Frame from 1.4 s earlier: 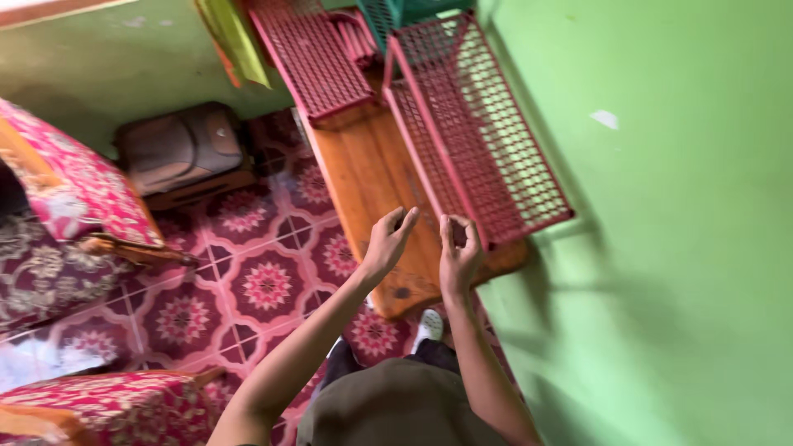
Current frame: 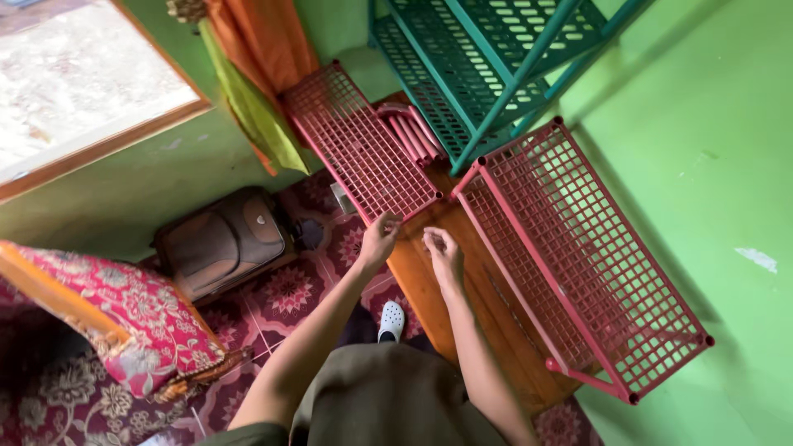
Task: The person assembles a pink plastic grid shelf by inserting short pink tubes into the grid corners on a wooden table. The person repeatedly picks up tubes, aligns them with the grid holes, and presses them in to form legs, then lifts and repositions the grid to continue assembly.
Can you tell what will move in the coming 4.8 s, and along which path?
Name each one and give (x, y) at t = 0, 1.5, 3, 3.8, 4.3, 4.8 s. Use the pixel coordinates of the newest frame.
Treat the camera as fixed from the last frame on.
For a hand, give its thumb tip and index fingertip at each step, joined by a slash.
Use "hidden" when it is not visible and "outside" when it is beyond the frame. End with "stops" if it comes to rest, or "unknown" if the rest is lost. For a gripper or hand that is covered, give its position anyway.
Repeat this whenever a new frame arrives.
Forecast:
short pink plastic tube: hidden (437, 143) (587, 117) (588, 96) stops
left hand: (394, 227)/(396, 218) (424, 144)/(432, 136) (549, 149)/(562, 114) (563, 116)/(562, 112) (561, 117)/(566, 111) (567, 118)/(560, 109)
right hand: (426, 236)/(426, 232) (444, 144)/(452, 144) (578, 112)/(587, 110) (573, 92)/(585, 85) (572, 94)/(584, 92) (572, 104)/(577, 96)

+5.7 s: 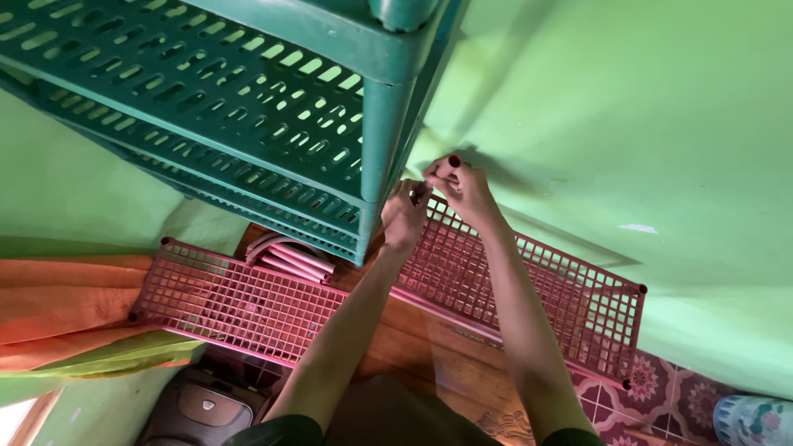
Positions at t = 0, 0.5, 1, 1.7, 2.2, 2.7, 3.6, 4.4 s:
left hand: (431, 189)/(421, 188) (428, 192)/(423, 187) (432, 198)/(427, 183) (432, 203)/(430, 196) (439, 214)/(427, 195) (430, 208)/(429, 193) (426, 198)/(421, 190) (340, 279)/(337, 282)
right hand: (430, 178)/(436, 179) (417, 169)/(429, 157) (418, 160)/(422, 175) (443, 158)/(439, 169) (431, 155)/(444, 181) (427, 159)/(434, 143) (425, 183)/(430, 172) (379, 287)/(382, 290)

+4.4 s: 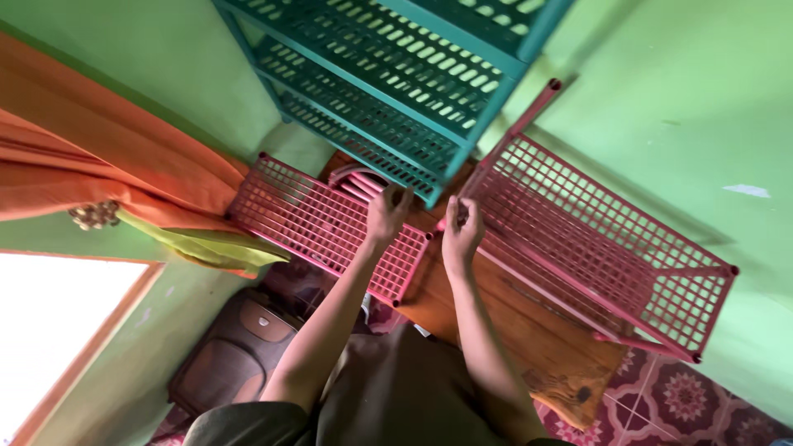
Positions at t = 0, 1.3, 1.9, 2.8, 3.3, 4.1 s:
short pink plastic tube: hidden (394, 190) (450, 194) (482, 185) (465, 189) (481, 203)
left hand: (412, 192)/(407, 197) (388, 192)/(391, 181) (470, 197)/(463, 211) (499, 188)/(497, 193) (484, 182)/(471, 201) (500, 197)/(491, 207)
right hand: (453, 198)/(454, 204) (408, 204)/(417, 197) (483, 233)/(494, 217) (479, 229)/(497, 195) stops

